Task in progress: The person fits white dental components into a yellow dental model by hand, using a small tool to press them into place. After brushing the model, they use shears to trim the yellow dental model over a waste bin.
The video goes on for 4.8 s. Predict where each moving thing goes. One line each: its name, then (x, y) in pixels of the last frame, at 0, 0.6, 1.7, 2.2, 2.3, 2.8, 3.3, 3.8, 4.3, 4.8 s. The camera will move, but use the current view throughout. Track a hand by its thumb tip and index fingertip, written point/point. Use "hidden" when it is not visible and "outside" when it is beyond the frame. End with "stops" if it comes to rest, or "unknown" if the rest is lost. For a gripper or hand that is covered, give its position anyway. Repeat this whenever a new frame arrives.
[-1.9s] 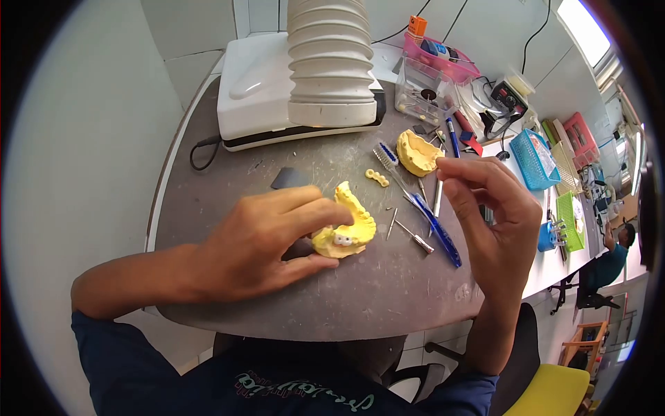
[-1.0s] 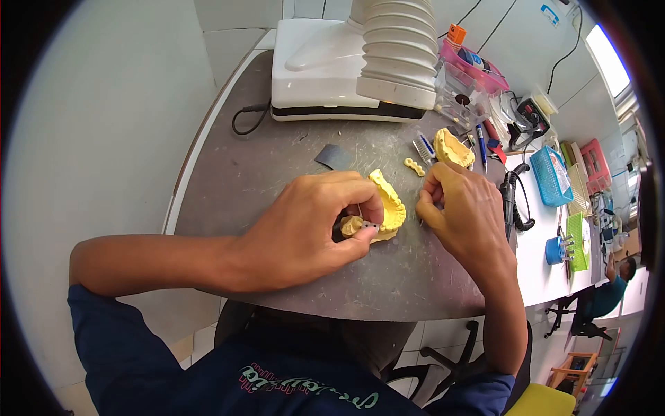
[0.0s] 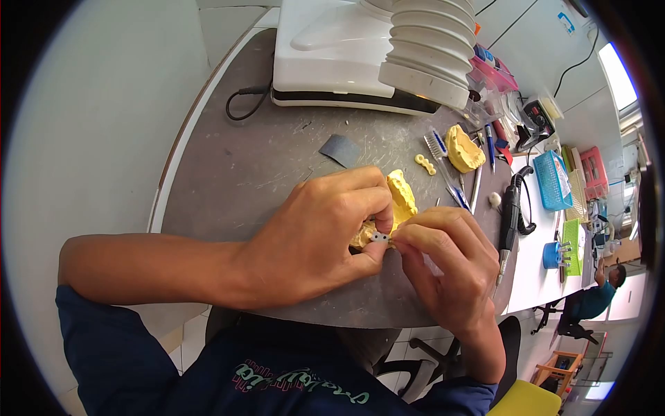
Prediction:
small metal screwdriver: hidden hidden (437, 247) (427, 239) (422, 238) (406, 236) (414, 245) (404, 243) stops
left hand: (371, 239)/(374, 221) (372, 235)/(374, 219) (399, 252)/(396, 230) (382, 244)/(384, 217) (381, 242)/(382, 219) (380, 242)/(379, 220) (376, 245)/(372, 221) (378, 244)/(371, 222) stops
right hand: (402, 242)/(407, 228) (409, 245)/(401, 228) (430, 252)/(443, 235) (434, 243)/(446, 228) (426, 240)/(435, 227) (421, 242)/(422, 227) (402, 261)/(433, 235) (394, 260)/(437, 248) (411, 260)/(436, 248) (412, 254)/(426, 245)

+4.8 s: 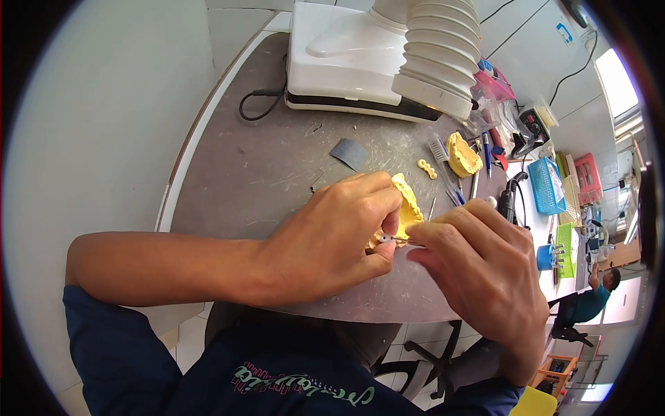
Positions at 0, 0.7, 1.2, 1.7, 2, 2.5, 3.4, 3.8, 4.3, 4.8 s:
yellow lower-jaw dental model with implant sockets: (407, 216) (408, 217) (407, 222) (419, 216) (438, 208) (431, 216) (437, 203) (431, 210) (425, 203) (440, 198)
white dental crown: (387, 238) (387, 239) (395, 236) (416, 211) (437, 204) (431, 212) (442, 209) (440, 213) (437, 209) (435, 204)
white dental crown: hidden hidden (386, 233) (407, 208) (428, 201) (423, 212) (437, 202) (435, 208) (426, 201) (426, 200)
small metal screwdriver: (412, 242) (404, 243) (432, 192) (438, 179) stops
left hand: (383, 244)/(376, 223) (385, 244)/(378, 223) (389, 253)/(388, 223) (403, 234)/(415, 191) (423, 232)/(444, 182) (417, 242)/(436, 204) (427, 225)/(428, 187) (425, 230)/(426, 192) (426, 226)/(430, 184) (417, 228)/(437, 172)
right hand: (418, 252)/(432, 242) (411, 252)/(424, 242) (443, 201)/(452, 197) (422, 232)/(436, 190) (440, 223)/(459, 181) (431, 231)/(444, 190) (427, 238)/(455, 193) (422, 240)/(439, 199) (418, 233)/(433, 191) (428, 226)/(456, 164)

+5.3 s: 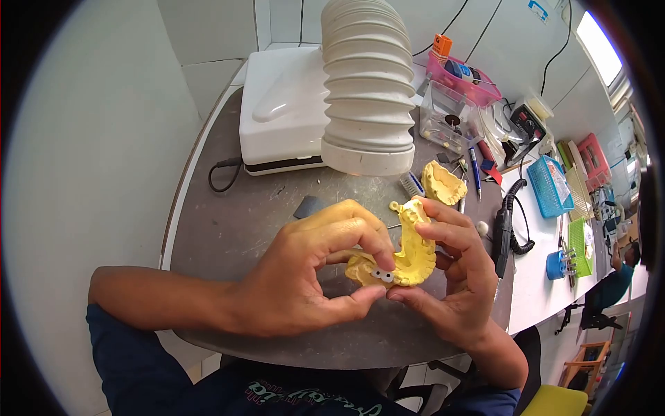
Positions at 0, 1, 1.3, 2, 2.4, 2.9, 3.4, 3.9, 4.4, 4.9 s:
yellow lower-jaw dental model with implant sockets: (405, 260) (411, 256) (407, 256) (407, 260) (403, 261) (386, 271) (383, 274) (382, 276) (387, 278) (387, 280)
white dental crown: (388, 277) (401, 261) (402, 255) (402, 259) (399, 259) (389, 268) (388, 273) stops
white dental crown: (377, 274) (389, 260) (391, 255) (391, 259) (388, 259) (380, 266) (380, 270) (378, 272) (374, 273) hidden
left hand: (373, 296)/(386, 264) (380, 306)/(394, 233) (379, 287)/(393, 239) (381, 295)/(397, 252) (376, 293)/(391, 253) (365, 295)/(378, 257) (362, 295)/(377, 260) (365, 304)/(379, 257) (366, 272)/(366, 266) (366, 274)/(361, 271)
right hand: (388, 293)/(418, 221) (407, 284)/(427, 213) (413, 275)/(421, 221) (412, 277)/(417, 227) (405, 276)/(408, 230) (385, 294)/(399, 255) (383, 296)/(391, 265) (383, 298)/(389, 266) (377, 297)/(392, 265) (374, 298)/(382, 264)

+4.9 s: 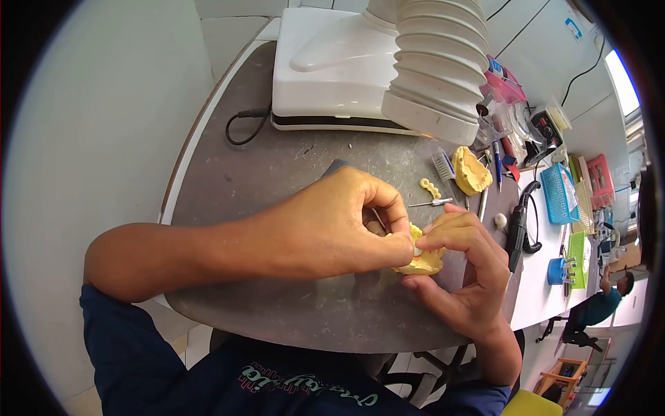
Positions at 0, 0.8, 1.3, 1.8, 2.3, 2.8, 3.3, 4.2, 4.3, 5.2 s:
yellow lower-jaw dental model with implant sockets: (422, 259) (411, 261) (403, 259) (411, 261) (419, 256) (404, 259) (408, 259) (417, 255) stops
white dental crown: (418, 251) (404, 260) (400, 273) (441, 251) (449, 246) (421, 253) (419, 255) (426, 245) stops
white dental crown: hidden hidden (393, 271) (393, 268) (405, 255) (384, 259) (396, 257) (417, 252) (416, 253) (418, 246)
left hand: (401, 250)/(394, 246) (389, 263)/(386, 252) (380, 282)/(388, 252) (376, 288)/(398, 254) (392, 282)/(405, 244) (365, 275)/(387, 247) (363, 275)/(391, 261) (394, 268)/(418, 244) (394, 270)/(417, 246) (391, 263)/(412, 239)
right hand: (404, 277)/(419, 241) (401, 279)/(416, 247) (403, 279)/(408, 264) (434, 259)/(443, 244) (448, 252)/(455, 243) (424, 255)/(431, 241) (423, 261)/(429, 248) (431, 253)/(434, 242) (431, 255)/(434, 243) (433, 246)/(432, 232)

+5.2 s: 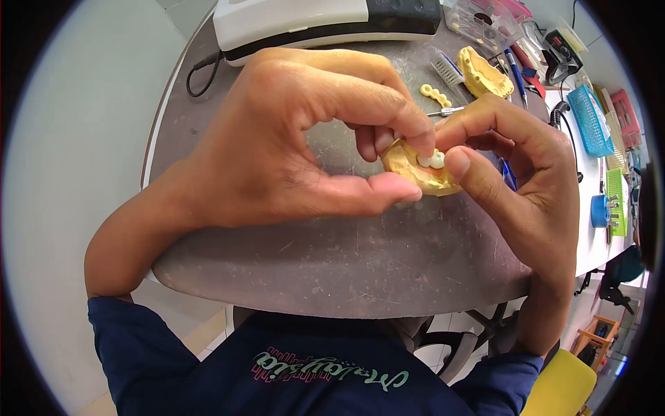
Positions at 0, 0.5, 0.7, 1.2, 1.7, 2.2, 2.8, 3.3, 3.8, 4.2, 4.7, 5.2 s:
white dental crown: (437, 160) (437, 160) (436, 161) (437, 152) (436, 158) (439, 163) (441, 170) (437, 166) (436, 172) (435, 170) (437, 170) (437, 176)
white dental crown: (425, 159) (425, 158) (424, 159) (424, 149) (423, 154) (425, 159) (427, 166) (422, 167) (421, 172) (421, 169) (421, 169) (425, 174)
left hand: (390, 189)/(414, 149) (392, 189)/(414, 146) (390, 187)/(414, 147) (383, 179)/(408, 137) (393, 191)/(411, 138) (398, 199)/(407, 136) (403, 206)/(409, 147) (398, 209)/(436, 152) (398, 213)/(435, 162) (398, 218)/(428, 156) (400, 222)/(423, 159) (396, 221)/(415, 157)
right hand: (447, 155)/(444, 141) (444, 159)/(446, 146) (445, 162)/(446, 146) (430, 198)/(458, 131) (439, 197)/(444, 145) (424, 205)/(454, 137) (431, 202)/(443, 148) (430, 202)/(464, 142) (430, 206)/(469, 144) (430, 207)/(469, 149) (430, 209)/(469, 146) (454, 181)/(451, 155)

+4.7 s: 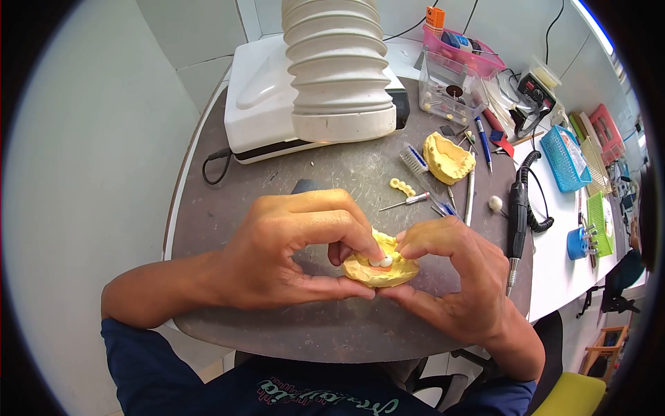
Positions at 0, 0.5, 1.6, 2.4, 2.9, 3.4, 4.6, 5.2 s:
yellow lower-jaw dental model with implant sockets: (382, 265) (375, 263) (375, 265) (390, 273) (371, 251) stops
white dental crown: (387, 261) (388, 264) (389, 264) (411, 253) (385, 269) (386, 268) (383, 286) (391, 285)
white dental crown: (375, 261) (378, 264) (380, 266) (375, 286) (348, 247) (352, 251) (360, 237) (359, 235)
left hand: (361, 296)/(374, 256) (360, 295)/(369, 255) (361, 295)/(372, 257) (357, 301)/(372, 282) (332, 267)/(342, 241) (334, 256)/(344, 245) (357, 240)/(358, 230) (355, 237)/(360, 229)
right hand: (385, 285)/(408, 245) (403, 265)/(398, 249) (396, 264)/(398, 254) (414, 248)/(405, 243) (393, 265)/(388, 250) (392, 267)/(388, 254) (384, 288)/(388, 270) (388, 290)/(393, 270)

